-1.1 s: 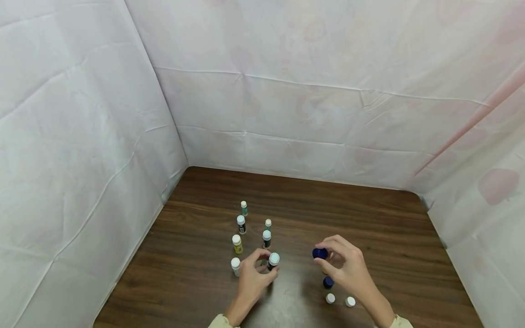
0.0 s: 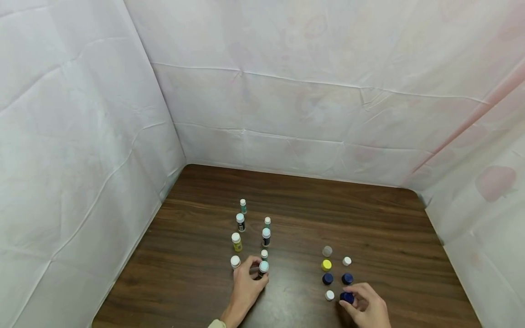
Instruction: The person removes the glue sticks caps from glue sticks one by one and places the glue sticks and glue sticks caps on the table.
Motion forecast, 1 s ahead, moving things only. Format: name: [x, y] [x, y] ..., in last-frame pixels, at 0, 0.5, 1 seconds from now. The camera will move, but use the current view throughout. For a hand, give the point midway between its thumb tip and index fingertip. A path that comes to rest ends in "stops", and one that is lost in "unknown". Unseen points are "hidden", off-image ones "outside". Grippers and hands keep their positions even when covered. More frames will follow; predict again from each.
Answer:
dark blue glue stick cap: [347, 297] [351, 311] [347, 313]
left hand: [263, 272] [262, 272] [232, 250]
right hand: [343, 301] [346, 313] [343, 292]

